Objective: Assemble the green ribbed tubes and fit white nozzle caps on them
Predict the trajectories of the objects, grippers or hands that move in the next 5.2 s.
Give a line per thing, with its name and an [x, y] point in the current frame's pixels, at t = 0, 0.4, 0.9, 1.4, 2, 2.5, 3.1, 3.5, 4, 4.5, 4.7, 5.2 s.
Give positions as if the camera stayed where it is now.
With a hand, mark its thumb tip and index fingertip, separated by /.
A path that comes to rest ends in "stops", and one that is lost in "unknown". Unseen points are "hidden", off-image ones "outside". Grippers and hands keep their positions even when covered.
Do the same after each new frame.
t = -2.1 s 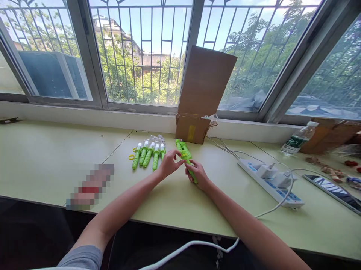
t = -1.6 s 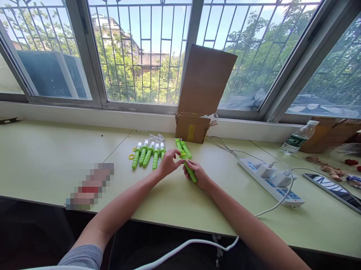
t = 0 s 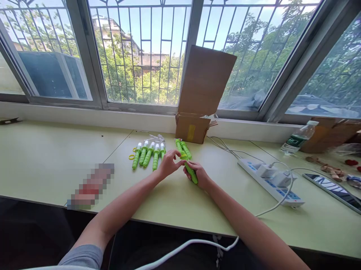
green ribbed tube: [190, 170] [190, 169] [190, 167] [190, 166] [190, 166] [190, 166] [190, 166] [190, 166] [190, 166] [190, 165] [188, 162] [186, 162]
left hand: [186, 162]/[181, 158] [186, 162]/[181, 158] [185, 162]/[179, 157] [182, 162]/[180, 158] [177, 160]/[179, 157] [178, 159]/[179, 157] [178, 160]/[179, 158] [178, 160]/[179, 157] [175, 161]/[179, 158] [174, 153]/[175, 152] [178, 154]/[178, 153] [183, 157]/[179, 154]

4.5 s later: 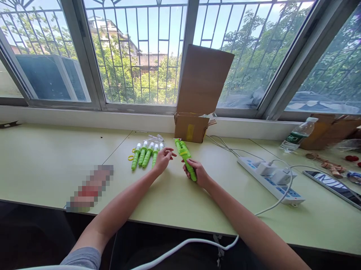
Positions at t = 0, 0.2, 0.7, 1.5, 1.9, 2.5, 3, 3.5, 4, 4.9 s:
green ribbed tube: [189, 165] [187, 162] [186, 161] stops
left hand: [173, 153]/[175, 152] [177, 154]/[177, 153] [182, 157]/[179, 154] [179, 154]/[176, 151] [168, 147]/[166, 146] [163, 144]/[159, 143] [167, 144]/[163, 140] [172, 146]/[168, 142] [173, 147]/[168, 143] [176, 149]/[172, 144]
right hand: [187, 160]/[184, 163] [183, 163]/[183, 161] [183, 166]/[185, 159] [183, 167]/[182, 160] stops

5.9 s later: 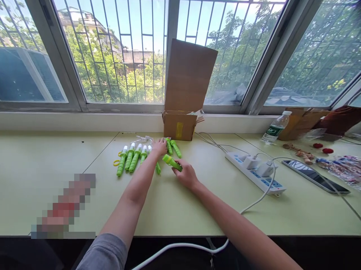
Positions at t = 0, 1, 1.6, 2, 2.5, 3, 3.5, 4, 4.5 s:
white nozzle cap: hidden [165, 141] [160, 139] [159, 151] [160, 155] [161, 153] [163, 150] stops
left hand: [166, 149]/[168, 142] [164, 149]/[166, 145] [163, 139]/[161, 136] [162, 149]/[159, 148] [164, 154]/[161, 151] [164, 152]/[161, 148] [161, 146]/[162, 147] [157, 149]/[153, 145] [159, 150]/[157, 149]

